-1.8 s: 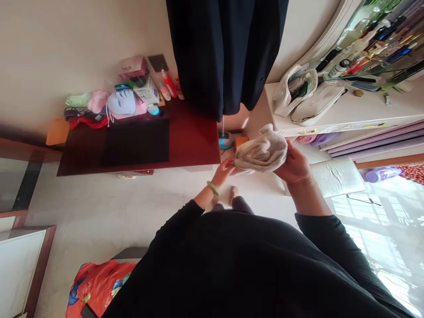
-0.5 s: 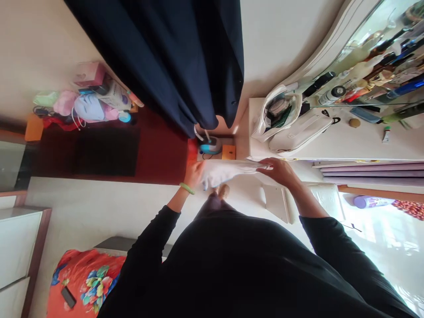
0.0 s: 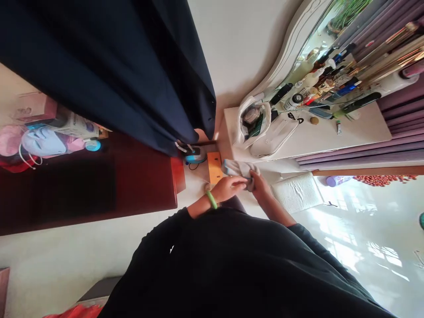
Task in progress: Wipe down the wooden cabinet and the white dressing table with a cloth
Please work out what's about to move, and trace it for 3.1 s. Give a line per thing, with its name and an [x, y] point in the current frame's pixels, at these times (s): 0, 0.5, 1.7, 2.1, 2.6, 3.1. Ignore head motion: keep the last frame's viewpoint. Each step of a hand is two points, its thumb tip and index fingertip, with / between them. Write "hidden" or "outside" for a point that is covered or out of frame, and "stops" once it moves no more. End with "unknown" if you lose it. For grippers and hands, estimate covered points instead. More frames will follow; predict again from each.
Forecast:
grey cloth with blue trim: [238, 172] [279, 163] [278, 151] [274, 145] [276, 152] [272, 163]
white cosmetic bags: [263, 126] [262, 127] [258, 132] [261, 129] [263, 127] [255, 138]
left hand: [245, 187]/[248, 181] [254, 136]/[242, 111] [256, 107]/[243, 99] [265, 142]/[257, 118] [249, 133]/[244, 119] [245, 145]/[247, 141]
right hand: [246, 168]/[248, 170] [284, 149]/[285, 147] [282, 134]/[280, 137] [278, 126]/[284, 135] [287, 133]/[293, 143] [275, 145]/[277, 152]

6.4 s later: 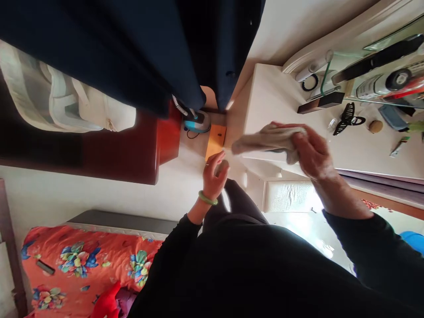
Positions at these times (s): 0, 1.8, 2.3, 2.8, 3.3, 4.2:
grey cloth with blue trim: [273, 143] [268, 134] [300, 144] [308, 142] [282, 130] [273, 135]
left hand: [226, 165]/[224, 152] [253, 176]/[256, 177] [298, 187]/[297, 184] [305, 172]/[306, 166] [297, 178]/[300, 174] [290, 180]/[287, 173]
right hand: [292, 134]/[274, 129] [258, 144]/[249, 119] [284, 155]/[279, 137] [286, 155]/[283, 136] [266, 144]/[265, 123] [259, 148]/[257, 130]

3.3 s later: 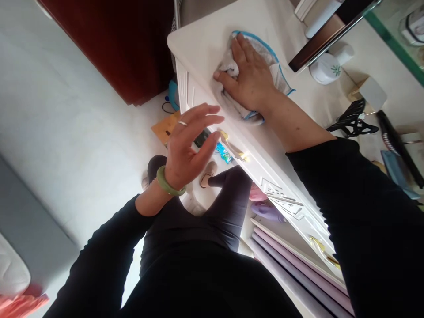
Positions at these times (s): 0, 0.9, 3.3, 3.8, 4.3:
grey cloth with blue trim: [250, 78] [235, 71] [287, 148] [291, 150] [293, 152]
tall brown cosmetic bottle with black cap: [328, 34] [328, 34] [328, 34] [328, 34] [319, 16]
left hand: [219, 135]/[232, 120] [202, 122]/[209, 110] unknown
right hand: [216, 73]/[234, 39] [201, 69]/[218, 35] [262, 156]/[270, 111] [259, 154]/[270, 109] [253, 151]/[266, 107]

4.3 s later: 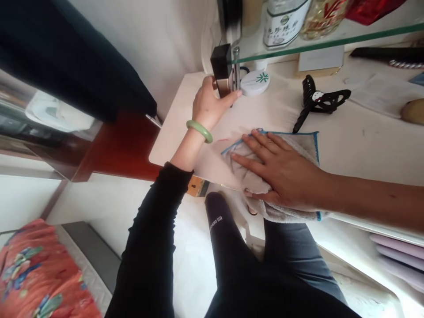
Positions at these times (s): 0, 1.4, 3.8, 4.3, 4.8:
grey cloth with blue trim: [278, 175] [195, 91] [221, 113] [203, 99] [194, 112]
tall brown cosmetic bottle with black cap: [222, 71] [156, 85] [145, 73] [148, 71] [157, 71]
left hand: [236, 91]/[221, 81] [169, 83]/[163, 88] [159, 66]/[157, 78] [164, 65]/[162, 78] [170, 68]/[166, 78]
right hand: [242, 195]/[228, 155] [174, 101]/[179, 87] [196, 114]/[205, 91] [178, 94]/[194, 81] [173, 122]/[172, 109]

